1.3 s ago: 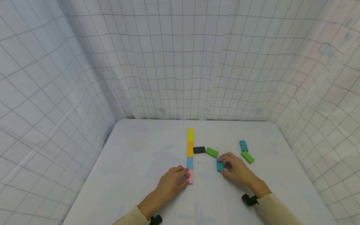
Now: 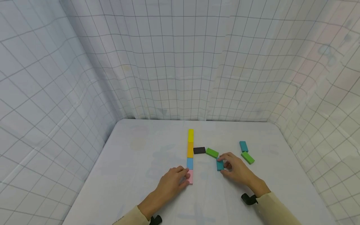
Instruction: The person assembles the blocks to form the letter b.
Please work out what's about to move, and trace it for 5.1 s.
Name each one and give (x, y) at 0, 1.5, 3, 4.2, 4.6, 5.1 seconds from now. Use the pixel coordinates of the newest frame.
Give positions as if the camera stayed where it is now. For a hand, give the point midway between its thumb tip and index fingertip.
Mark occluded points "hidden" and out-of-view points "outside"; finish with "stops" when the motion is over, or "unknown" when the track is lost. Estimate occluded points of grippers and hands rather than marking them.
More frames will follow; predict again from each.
right hand: (213, 166) (214, 166) (230, 156) (240, 155) (241, 157) (241, 157)

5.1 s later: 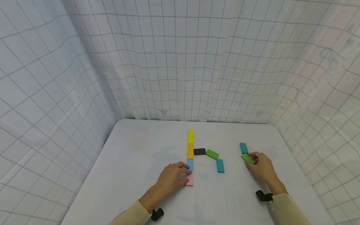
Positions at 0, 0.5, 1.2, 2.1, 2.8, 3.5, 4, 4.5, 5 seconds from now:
green block: (248, 159) (248, 159) (247, 160) (241, 159) (233, 161) (221, 168) (214, 173) (208, 179) (203, 181)
right hand: (241, 159) (241, 159) (240, 160) (233, 159) (226, 161) (214, 168) (206, 174) (200, 179) (195, 182)

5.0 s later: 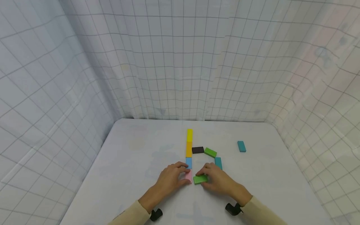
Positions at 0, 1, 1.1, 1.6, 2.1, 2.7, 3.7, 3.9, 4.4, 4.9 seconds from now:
right hand: (194, 181) (191, 179) (191, 180) (192, 179) (196, 173) (206, 162) (221, 148) (224, 147) (231, 144) (234, 143)

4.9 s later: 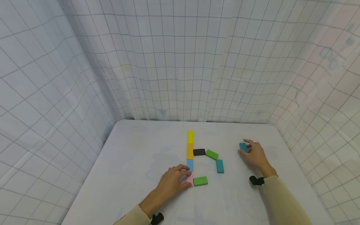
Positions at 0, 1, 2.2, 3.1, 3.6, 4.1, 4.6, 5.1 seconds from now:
teal block: (244, 148) (242, 150) (233, 154) (226, 160) (222, 164) (218, 168) (216, 172) (216, 176)
right hand: (236, 145) (233, 148) (224, 152) (216, 159) (213, 164) (210, 168) (207, 172) (206, 176)

